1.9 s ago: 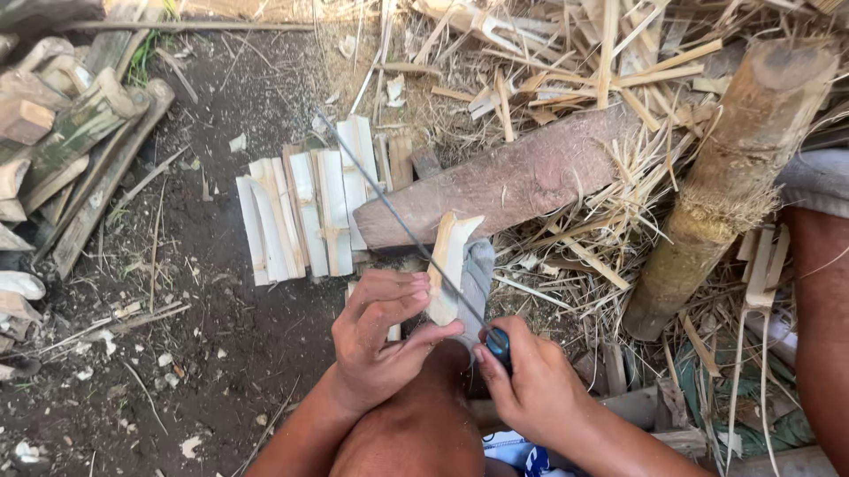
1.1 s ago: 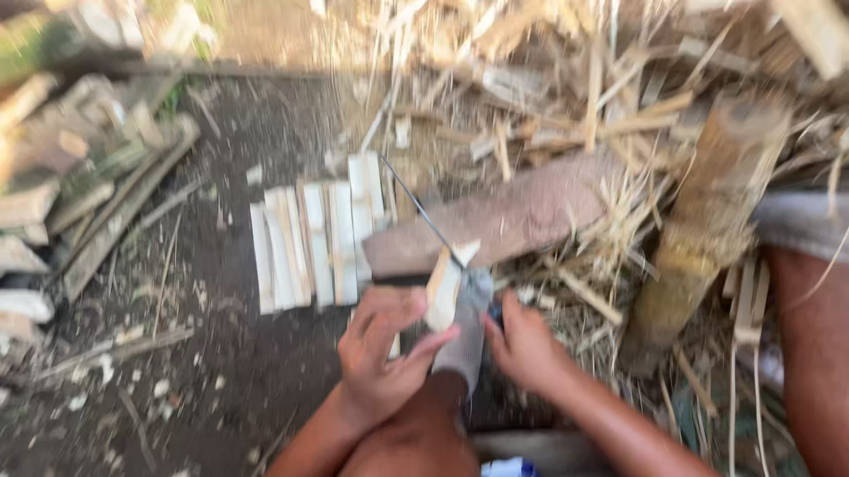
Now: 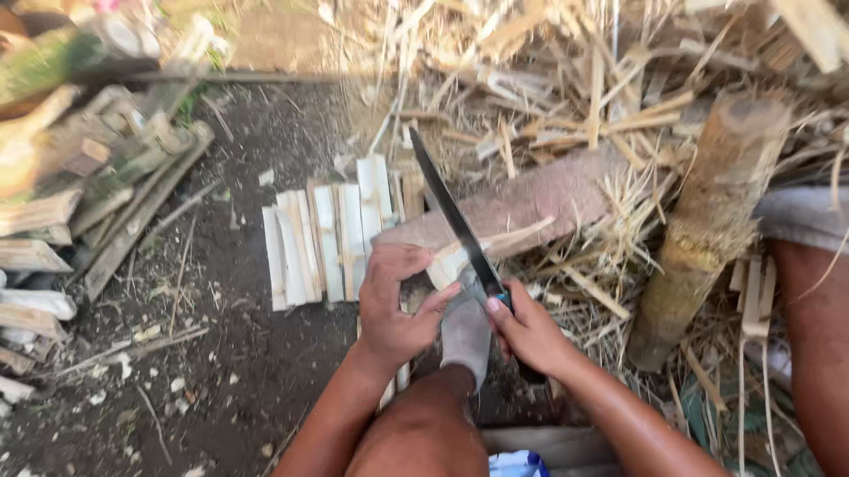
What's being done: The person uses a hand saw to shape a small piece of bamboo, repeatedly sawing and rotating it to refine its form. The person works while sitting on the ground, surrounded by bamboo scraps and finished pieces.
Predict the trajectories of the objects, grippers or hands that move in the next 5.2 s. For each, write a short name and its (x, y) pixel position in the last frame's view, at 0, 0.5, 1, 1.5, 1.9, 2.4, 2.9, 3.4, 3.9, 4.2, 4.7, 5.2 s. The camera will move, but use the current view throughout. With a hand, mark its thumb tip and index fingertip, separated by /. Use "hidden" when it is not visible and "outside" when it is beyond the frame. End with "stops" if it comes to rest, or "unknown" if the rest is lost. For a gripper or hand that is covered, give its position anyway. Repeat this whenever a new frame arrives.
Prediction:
machete with blue handle: (467, 238) (450, 234) (599, 178) (462, 241) (466, 239) (450, 232) (446, 271) (457, 234) (466, 257) (468, 247) (422, 280) (443, 264)
short pale bamboo piece: (448, 265) (459, 265) (461, 266) (462, 259) (469, 269) (450, 269) (440, 277) (439, 272) (385, 256) (414, 264) (433, 255) (437, 262)
left hand: (457, 289)/(424, 263) (468, 279)/(442, 251) (471, 284)/(441, 257) (470, 280)/(444, 252) (481, 283)/(453, 256) (454, 299)/(402, 265) (438, 310)/(408, 280) (432, 308)/(404, 280) (331, 264)/(348, 268) (393, 288)/(375, 292) (426, 293)/(401, 298) (429, 297)/(404, 298)
right hand: (487, 307)/(492, 303) (486, 296)/(502, 286) (509, 314)/(518, 288) (490, 305)/(499, 288) (486, 282)/(502, 276) (486, 294)/(503, 286) (481, 311)/(492, 289) (485, 303)/(503, 295) (510, 326)/(526, 306) (496, 313)/(509, 297) (455, 331)/(466, 308) (473, 313)/(483, 300)

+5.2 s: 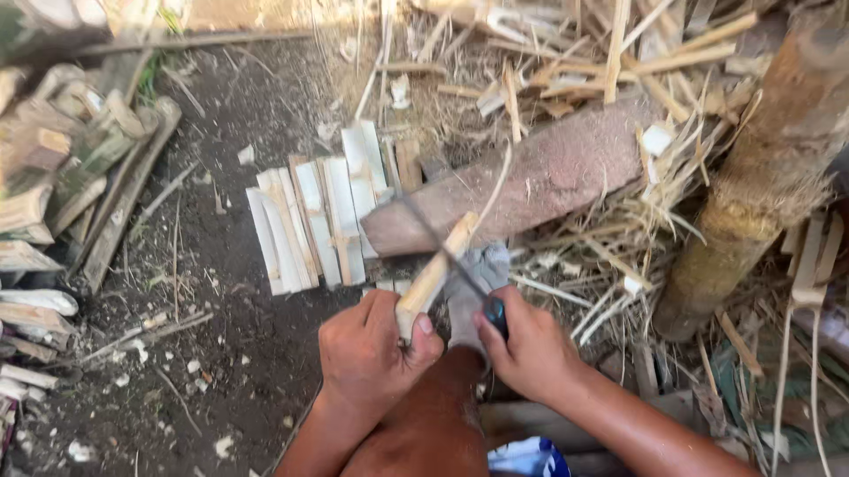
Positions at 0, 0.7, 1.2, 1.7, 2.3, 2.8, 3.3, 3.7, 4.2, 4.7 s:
machete with blue handle: (448, 257) (449, 256) (452, 269) (475, 222) (442, 293) (414, 259) (483, 241) (482, 242) (403, 257) (447, 243)
short pale bamboo piece: (435, 273) (448, 282) (447, 287) (437, 284) (449, 283) (453, 284) (441, 303) (433, 282) stops
left hand: (427, 315)/(398, 316) (444, 343)/(418, 322) (443, 336)/(415, 326) (429, 324)/(399, 308) (431, 333)/(424, 296) (440, 345)/(435, 305) (433, 331)/(422, 290) (442, 324)/(410, 283) (462, 339)/(428, 305) (455, 323)/(423, 289)
right hand: (483, 313)/(495, 297) (486, 320)/(500, 304) (487, 327)/(502, 309) (488, 294)/(507, 292) (504, 382)/(509, 362) (507, 352)/(515, 332) (517, 304)/(533, 299) (511, 312)/(522, 292) (486, 357)/(494, 334) (486, 336)/(498, 320)

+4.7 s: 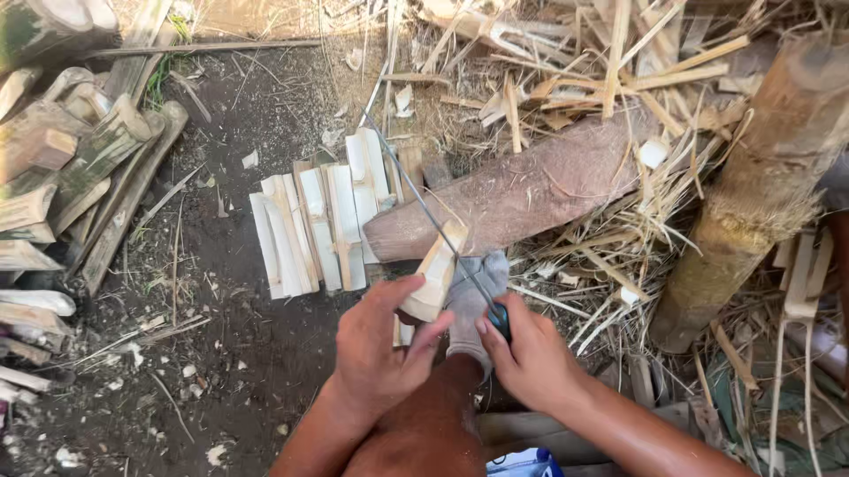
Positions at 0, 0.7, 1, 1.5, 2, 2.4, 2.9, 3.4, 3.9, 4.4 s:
machete with blue handle: (443, 236) (460, 220) (432, 241) (458, 228) (424, 224) (471, 224) (455, 207) (451, 211) (463, 226) (547, 215)
short pale bamboo piece: (435, 272) (431, 262) (438, 269) (438, 270) (444, 255) (439, 267) (448, 253) (447, 249) (440, 248) (425, 295)
left hand: (451, 314)/(419, 280) (445, 302)/(405, 262) (446, 322)/(407, 295) (448, 321)/(411, 296) (459, 317)/(417, 292) (454, 307)/(425, 269) (480, 294)/(448, 256) (486, 272)/(438, 241) (473, 258)/(426, 236) (410, 236)/(454, 249)
right hand: (482, 328)/(494, 312) (493, 304)/(508, 297) (482, 333)/(499, 318) (488, 308)/(503, 294) (484, 307)/(494, 292) (498, 289)/(514, 277) (483, 292)/(494, 288) (481, 316)/(486, 309) (481, 297)/(492, 297) (544, 295)/(556, 300)

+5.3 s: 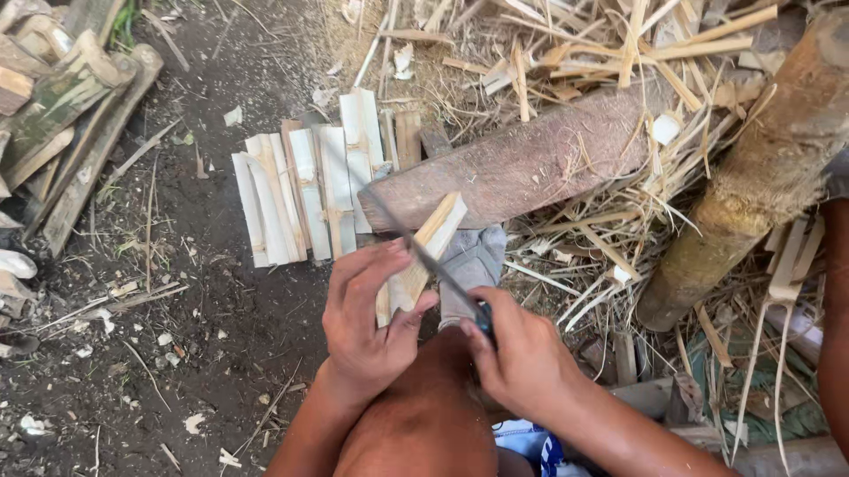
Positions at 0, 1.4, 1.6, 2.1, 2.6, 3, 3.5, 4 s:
machete with blue handle: (418, 249) (414, 231) (462, 208) (454, 225) (462, 194) (462, 191) (466, 195) (470, 207)
short pale bamboo piece: (423, 252) (429, 251) (424, 259) (432, 252) (430, 246) (455, 232) (470, 221) (480, 220)
left hand: (439, 290)/(402, 255) (437, 298)/(404, 265) (433, 297)/(398, 262) (441, 304)/(407, 265) (450, 289)/(407, 251) (479, 269)/(446, 234) (494, 250)/(462, 217) (517, 236)/(475, 213)
right hand: (473, 312)/(482, 278) (478, 283)/(492, 265) (485, 271)/(504, 261) (476, 293)/(490, 277) (491, 268)/(504, 258) (481, 276)/(488, 260) (492, 298)/(493, 276) (486, 273)/(493, 261)

